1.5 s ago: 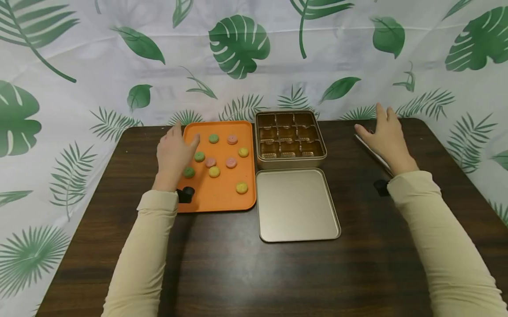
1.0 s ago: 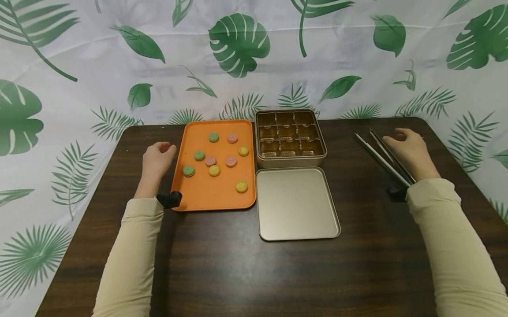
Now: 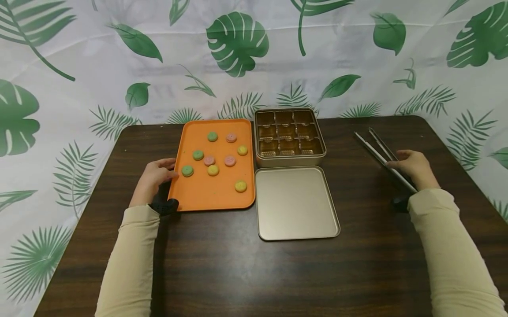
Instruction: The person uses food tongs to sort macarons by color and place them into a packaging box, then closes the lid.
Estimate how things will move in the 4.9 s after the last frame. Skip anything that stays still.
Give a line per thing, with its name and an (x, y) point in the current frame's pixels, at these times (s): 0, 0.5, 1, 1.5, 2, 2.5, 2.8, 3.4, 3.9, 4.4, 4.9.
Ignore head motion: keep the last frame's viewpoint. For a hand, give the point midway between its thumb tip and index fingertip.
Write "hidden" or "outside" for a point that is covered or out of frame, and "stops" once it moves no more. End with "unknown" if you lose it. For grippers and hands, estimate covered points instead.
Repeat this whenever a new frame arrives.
metal food tongs: (386, 158) (383, 158) (385, 149) (354, 134) (310, 143) (290, 175) (288, 184) (286, 187) (282, 180) (289, 144) (299, 134)
yellow macaron: (240, 186) (240, 186) (240, 186) (240, 186) (240, 186) (240, 186) (240, 186) (241, 186) (237, 177) (254, 127) (269, 117)
right hand: (396, 157) (396, 163) (395, 149) (365, 134) (326, 147) (303, 177) (295, 185) (291, 187) (289, 179) (305, 148) (312, 137)

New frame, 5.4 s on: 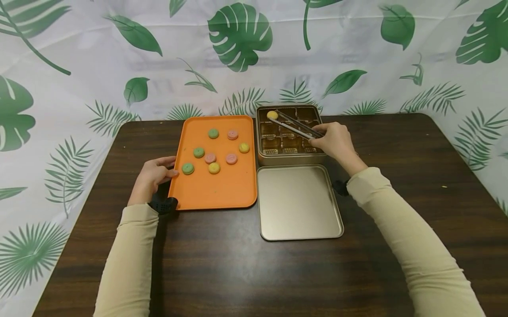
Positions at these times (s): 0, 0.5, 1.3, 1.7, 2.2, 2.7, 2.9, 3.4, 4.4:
metal food tongs: (303, 131) (302, 130) (273, 148) (260, 169) (257, 173) (257, 175) (256, 175) (257, 171) (289, 140)
yellow macaron: (214, 168) (214, 168) (214, 168) (214, 168) (214, 168) (214, 168) (214, 169) (213, 163) (247, 123)
right hand: (314, 135) (312, 134) (281, 150) (263, 170) (261, 175) (260, 176) (259, 176) (261, 172) (296, 142)

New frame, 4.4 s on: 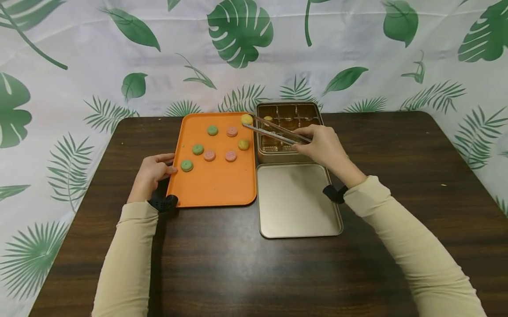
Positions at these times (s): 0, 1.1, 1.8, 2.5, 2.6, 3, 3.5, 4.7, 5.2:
metal food tongs: (290, 137) (308, 142) (302, 141) (278, 152) (277, 154) (265, 160) (262, 161) (261, 161) (283, 149)
orange plastic tray: (214, 159) (214, 159) (214, 160) (209, 161) (207, 162) (199, 165) stops
yellow macaron: (247, 120) (271, 126) (269, 129) (267, 133) stops
yellow macaron: (244, 144) (244, 144) (244, 144) (244, 144) (244, 144) (244, 144) (225, 149) (223, 149) (241, 131)
left hand: (178, 162) (177, 162) (177, 161) (173, 161) (170, 162) (162, 165) stops
right hand: (296, 139) (315, 144) (311, 144) (287, 155) (284, 157) (271, 162) (265, 161) (266, 161) (288, 150)

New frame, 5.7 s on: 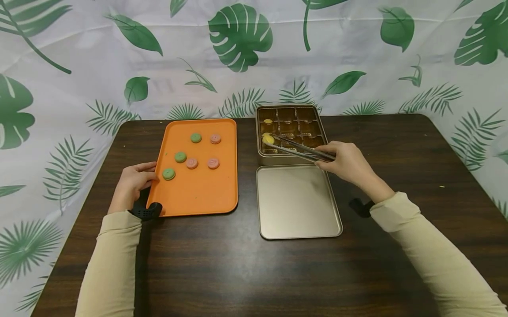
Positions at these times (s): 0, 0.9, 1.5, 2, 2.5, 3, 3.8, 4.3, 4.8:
metal food tongs: (308, 154) (310, 153) (294, 156) (275, 166) (273, 168) (273, 170) (270, 165) (281, 145) (301, 135)
orange plastic tray: (196, 167) (196, 167) (206, 164) (213, 163) stops
yellow macaron: (268, 140) (269, 151) stops
pink macaron: (214, 163) (214, 163) (214, 163) (214, 163) (214, 163) (233, 159) (228, 153) (238, 127) (264, 115)
left hand: (161, 169) (160, 169) (170, 165) (177, 164) stops
right hand: (318, 156) (320, 156) (303, 159) (281, 167) (277, 170) (275, 170) (273, 166) (287, 147) (307, 138)

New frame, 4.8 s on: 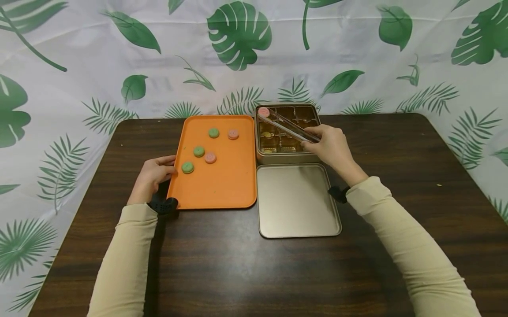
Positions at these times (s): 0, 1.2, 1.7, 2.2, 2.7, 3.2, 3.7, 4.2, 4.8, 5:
metal food tongs: (300, 134) (316, 131) (312, 130) (284, 140) (262, 158) (256, 167) (255, 169) stops
pink macaron: (264, 113) (288, 114) (288, 117) stops
right hand: (306, 136) (325, 136) (320, 134) (292, 143) (267, 160) (260, 169) (257, 170) (253, 168) stops

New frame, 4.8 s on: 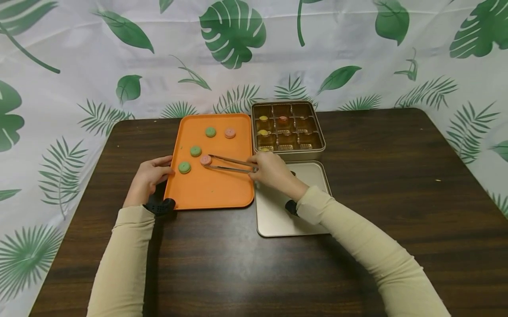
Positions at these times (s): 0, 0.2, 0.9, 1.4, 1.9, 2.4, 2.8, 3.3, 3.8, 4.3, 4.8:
metal food tongs: (248, 167) (248, 168) (256, 155) (284, 133) (308, 133) (318, 140) (321, 144) (321, 144) (314, 140) (294, 136) (272, 136)
pink macaron: (206, 159) (205, 160) (210, 141) (241, 111) (269, 111) (282, 120) (286, 123) (285, 133) (285, 133) (285, 133) hidden
right hand: (249, 168) (249, 168) (259, 156) (292, 136) (317, 137) (328, 144) (332, 146) (330, 148) (323, 143) (302, 138) (277, 137)

